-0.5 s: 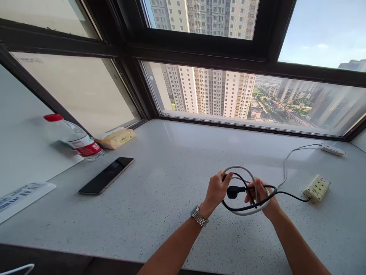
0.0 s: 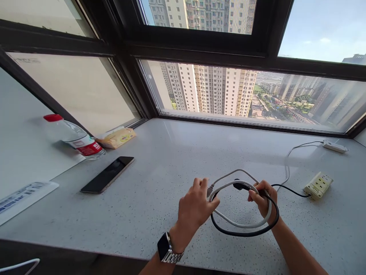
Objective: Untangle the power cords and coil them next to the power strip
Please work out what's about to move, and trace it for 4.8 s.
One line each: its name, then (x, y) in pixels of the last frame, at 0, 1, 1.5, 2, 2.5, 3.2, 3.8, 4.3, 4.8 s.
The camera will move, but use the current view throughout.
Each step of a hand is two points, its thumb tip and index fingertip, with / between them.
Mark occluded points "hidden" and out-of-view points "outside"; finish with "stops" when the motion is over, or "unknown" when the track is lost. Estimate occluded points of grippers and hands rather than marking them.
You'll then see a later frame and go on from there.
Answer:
bundle of black and white power cords: (243, 202) (250, 198) (264, 197) (251, 191) (229, 191) (196, 192) (232, 183) (220, 175) (214, 175)
large cream power strip: (319, 186) (319, 186) (319, 186) (319, 186) (288, 187) (253, 188) (253, 188) (253, 188) (260, 195)
small white power strip: (335, 147) (335, 147) (335, 147) (335, 147) (335, 147) (335, 147) (268, 154) (270, 161) (269, 161)
left hand: (213, 195)/(209, 183) (231, 184)/(234, 179) (252, 211)/(250, 183) (248, 193)/(244, 181) unknown
right hand: (248, 191)/(254, 195) (256, 189)/(261, 191) (271, 182)/(273, 185) (254, 178)/(250, 180) (263, 189)/(271, 172) (269, 149)/(269, 141) (230, 155)/(230, 162) (254, 174)/(253, 169) (274, 160)/(276, 170)

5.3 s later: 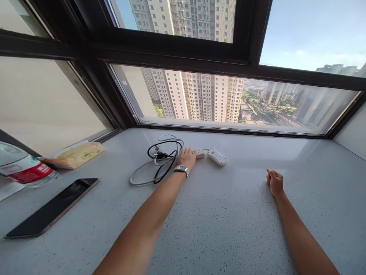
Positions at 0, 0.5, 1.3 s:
bundle of black and white power cords: (160, 160) (133, 158) (133, 158)
large cream power strip: (194, 154) (166, 149) (166, 149)
small white power strip: (217, 157) (192, 144) (192, 144)
left hand: (198, 159)/(200, 152) (241, 233)/(235, 237) (239, 238)/(231, 244)
right hand: (266, 170)/(270, 180) (234, 195)/(227, 202) (226, 211)/(226, 220)

